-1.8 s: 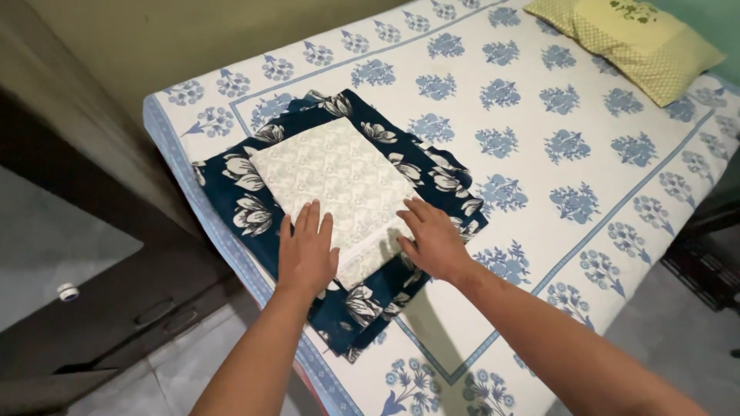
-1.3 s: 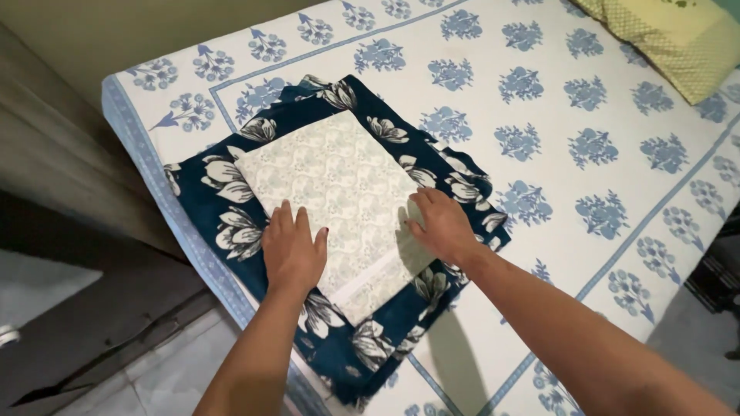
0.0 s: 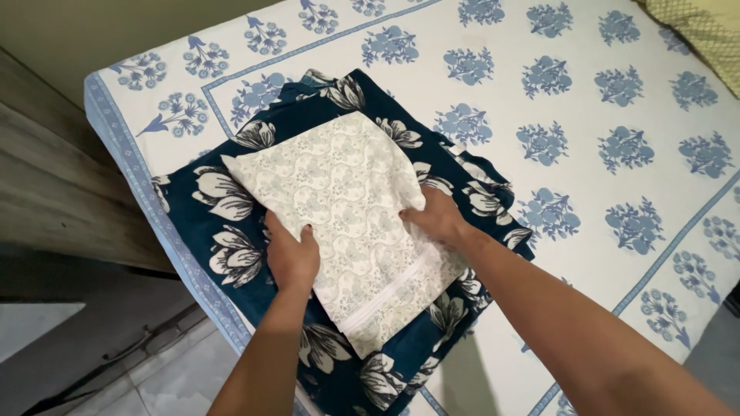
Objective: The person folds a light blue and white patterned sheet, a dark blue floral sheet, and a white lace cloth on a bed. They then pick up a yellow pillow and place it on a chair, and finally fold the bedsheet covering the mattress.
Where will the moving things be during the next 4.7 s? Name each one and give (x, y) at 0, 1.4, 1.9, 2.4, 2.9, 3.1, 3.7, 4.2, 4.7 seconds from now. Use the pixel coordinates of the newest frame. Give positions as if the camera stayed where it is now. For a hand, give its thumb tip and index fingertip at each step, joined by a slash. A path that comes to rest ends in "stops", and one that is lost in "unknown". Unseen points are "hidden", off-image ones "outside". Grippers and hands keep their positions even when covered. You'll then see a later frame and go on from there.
folded white patterned cloth: (345, 222) (518, 277) (591, 264) (616, 245) (614, 257) (625, 246) stops
left hand: (308, 229)/(269, 209) (463, 256)/(426, 208) (534, 267)/(495, 221) (571, 265)/(531, 224) (564, 266)/(520, 225) (567, 260)/(531, 221) (479, 274)/(465, 227) (430, 360)/(392, 285) (375, 367)/(379, 295)
right hand: (402, 216)/(414, 196) (580, 280)/(586, 258) (661, 269)/(685, 243) (682, 252)/(697, 232) (689, 256)/(691, 223) (668, 254)/(683, 221) (541, 246)/(544, 215) (454, 335)/(417, 271) (445, 328)/(395, 273)

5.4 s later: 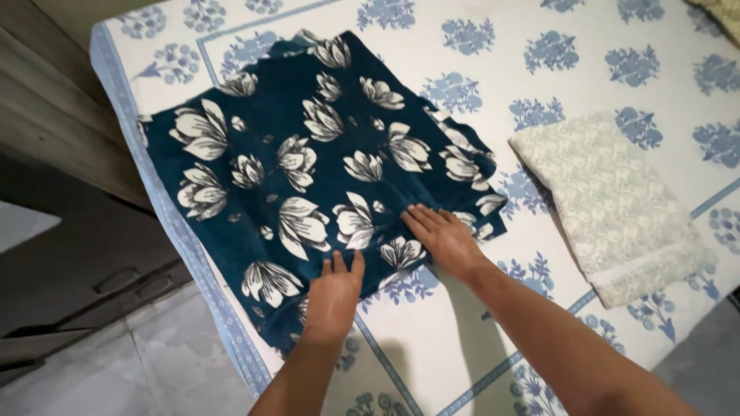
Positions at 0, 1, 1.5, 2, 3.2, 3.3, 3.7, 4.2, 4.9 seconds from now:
dark blue floral sheet: (318, 185) (306, 127) (303, 117) (303, 117) (305, 114) (308, 106) (321, 77) (401, 120) (614, 329)
left hand: (344, 279)/(354, 250) (247, 122)/(255, 95) (264, 134)/(248, 96) (242, 139)/(202, 115) (244, 142)/(178, 161) (245, 138)/(167, 147) (238, 98)/(150, 83) (263, 97)/(143, 52) (425, 181)/(316, 97)
right hand: (435, 236)/(405, 210) (379, 68)/(369, 67) (373, 93)/(374, 55) (400, 103)/(425, 73) (407, 111)/(433, 112) (411, 100)/(427, 97) (450, 61)/(462, 45) (587, 77)/(644, 54) outside

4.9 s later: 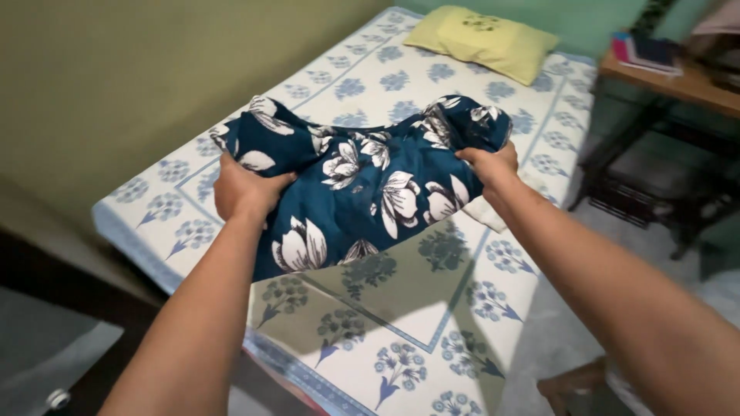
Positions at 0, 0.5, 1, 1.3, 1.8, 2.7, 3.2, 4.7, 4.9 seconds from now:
dark blue floral sheet: (361, 187) (462, 212) (600, 259) (681, 299) outside outside outside outside outside
left hand: (294, 177)/(233, 162) (376, 189)/(318, 160) (493, 211)/(438, 170) (570, 234)/(514, 193) (660, 284)/(615, 228) (689, 322)/(637, 262) (662, 338)/(617, 275) (435, 235)/(426, 197) (409, 224)/(397, 188)
right hand: (461, 152)/(476, 139) (557, 186)/(587, 173) (696, 250)/outside outside outside outside outside (560, 252)/(569, 229) (522, 232)/(527, 210)

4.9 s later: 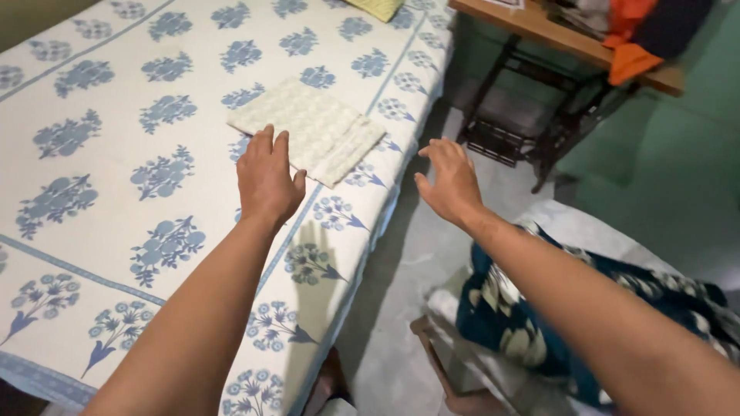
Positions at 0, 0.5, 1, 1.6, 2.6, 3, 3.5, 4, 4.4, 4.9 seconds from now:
folded white patterned cloth: (306, 127) (306, 127) (306, 127) (294, 120) (290, 129) (284, 101) (287, 66) (305, 35) (331, 60) (375, 80)
left hand: (301, 175)/(282, 134) (269, 134)/(245, 111) (259, 99)/(246, 109) (254, 112)/(239, 123) (252, 129)/(229, 133) (242, 101)/(227, 95) (226, 44)/(211, 38) outside (250, 11)/outside (299, 23)/(287, 17)
right hand: (419, 177)/(424, 154) (375, 132)/(376, 120) (354, 100)/(355, 91) (322, 101)/(326, 85) (308, 107)/(318, 91) (304, 84)/(311, 71) (313, 39)/(321, 32) (340, 2)/outside (371, 25)/(386, 24) (415, 41)/(429, 40)

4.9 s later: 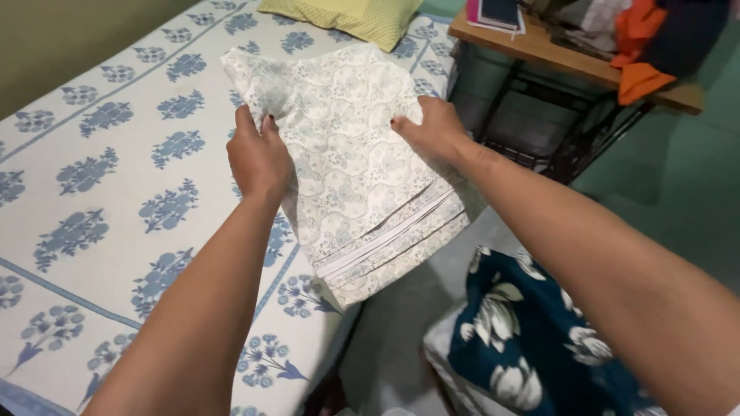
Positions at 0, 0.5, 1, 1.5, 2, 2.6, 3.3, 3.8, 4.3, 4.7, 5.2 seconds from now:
folded white patterned cloth: (349, 168) (426, 208) (528, 275) (561, 310) (554, 308) (549, 322) (545, 357) stops
left hand: (265, 116)/(254, 109) (343, 160)/(324, 148) (463, 248)/(434, 237) (512, 299)/(480, 286) (520, 320)/(479, 300) (526, 344)/(497, 284) (532, 358)/(522, 313) (523, 348)/(514, 301) (452, 322)/(452, 277) (350, 286)/(337, 243) (244, 200)/(227, 161)
right hand: (395, 120)/(412, 114) (473, 152)/(484, 141) (569, 222)/(574, 203) (607, 264)/(611, 238) (600, 276)/(609, 241) (602, 299)/(615, 265) (584, 322)/(593, 289) (581, 321)/(594, 286) (493, 298)/(496, 267) (399, 263)/(396, 233) (321, 174)/(308, 145)

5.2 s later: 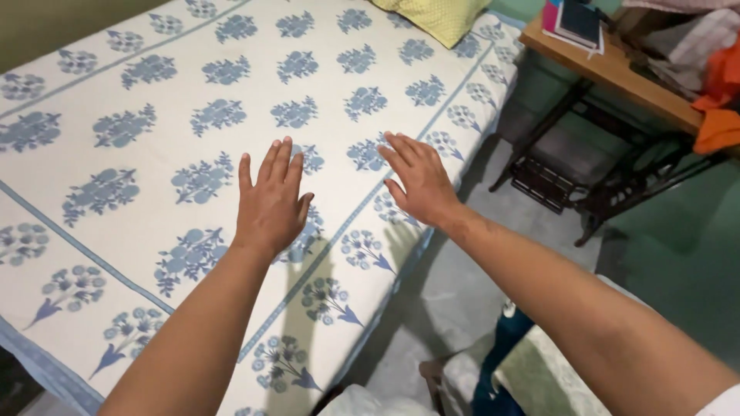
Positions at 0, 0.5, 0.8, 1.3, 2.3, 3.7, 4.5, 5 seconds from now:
left hand: (308, 198)/(298, 155) (266, 119)/(254, 76) (268, 94)/(261, 56) (295, 59)/(289, 25) outside outside outside outside
right hand: (388, 182)/(381, 150) (345, 108)/(339, 74) (344, 87)/(340, 54) (360, 50)/(356, 24) outside outside outside outside

